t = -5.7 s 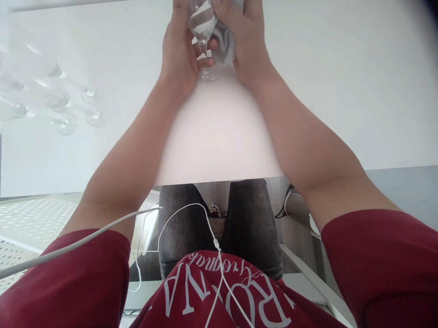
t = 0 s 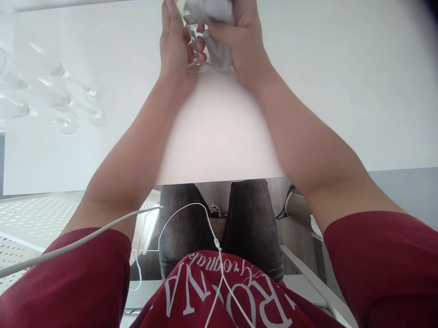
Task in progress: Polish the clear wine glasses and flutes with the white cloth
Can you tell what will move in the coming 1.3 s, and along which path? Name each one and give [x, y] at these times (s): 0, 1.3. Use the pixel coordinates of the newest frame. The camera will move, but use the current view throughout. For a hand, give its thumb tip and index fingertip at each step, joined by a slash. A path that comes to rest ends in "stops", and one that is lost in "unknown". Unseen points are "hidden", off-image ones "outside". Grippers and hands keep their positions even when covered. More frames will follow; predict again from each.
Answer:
right hand: [211, 30]/[207, 2] [213, 15]/outside

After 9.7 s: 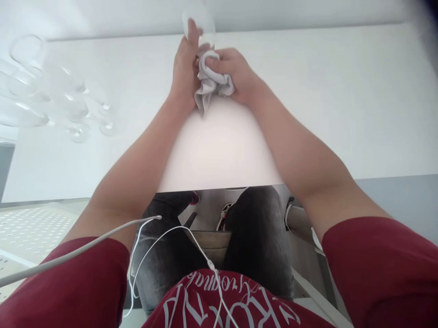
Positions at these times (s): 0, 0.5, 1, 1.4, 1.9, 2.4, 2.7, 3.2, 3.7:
clear wine glass: [201, 38] [203, 38] [222, 72] [206, 98] [199, 99] [200, 100] [210, 103] [208, 106] hidden
white cloth: [212, 80] [211, 77] [230, 96] [229, 108] [222, 115] [217, 118] [224, 115] [223, 115] [223, 120]
left hand: [186, 23]/[202, 31] [200, 17]/[204, 25] [227, 54]/[224, 49] [214, 81]/[214, 80] [205, 91]/[206, 87] [206, 92]/[208, 89] [213, 96]/[212, 90] [214, 98]/[211, 92] unknown
right hand: [205, 61]/[205, 72] [205, 58]/[204, 68] [226, 83]/[223, 77] [229, 103]/[229, 96] [225, 118]/[224, 103] [220, 121]/[223, 113] [224, 117]/[228, 109] [222, 122]/[228, 112] [224, 122]/[230, 111]

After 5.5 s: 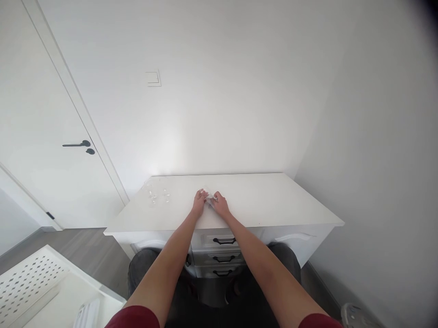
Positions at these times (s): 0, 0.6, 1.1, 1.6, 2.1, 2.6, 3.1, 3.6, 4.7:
clear wine glass: hidden [203, 193] [206, 195] [205, 195] [205, 195] [205, 197] [208, 197] [230, 187] [230, 187]
white cloth: [212, 200] [220, 197] [220, 198] [220, 196] [220, 197] [224, 200] [218, 206] [219, 206] [230, 201]
right hand: [211, 198]/[214, 196] [219, 196]/[222, 194] [220, 195]/[222, 194] [220, 196]/[222, 195] [220, 196]/[222, 195] [221, 199]/[224, 197] [216, 210]/[216, 203] [217, 210]/[218, 203] [229, 206]/[231, 200]

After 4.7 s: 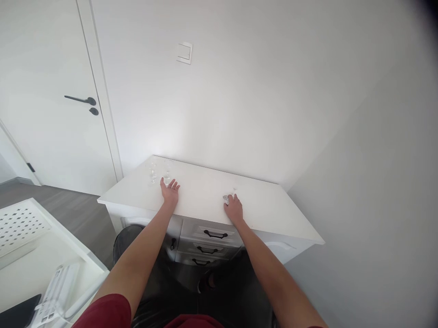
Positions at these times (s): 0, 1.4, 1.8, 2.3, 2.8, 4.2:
white cloth: [227, 198] [211, 196] [204, 191] [203, 194] [207, 193] [207, 197]
clear champagne flute: [166, 177] [199, 189] [192, 188] [196, 187] stops
right hand: [226, 202]/[229, 197] [209, 191]/[211, 189] [205, 193]/[206, 189] [201, 195]/[201, 192] stops

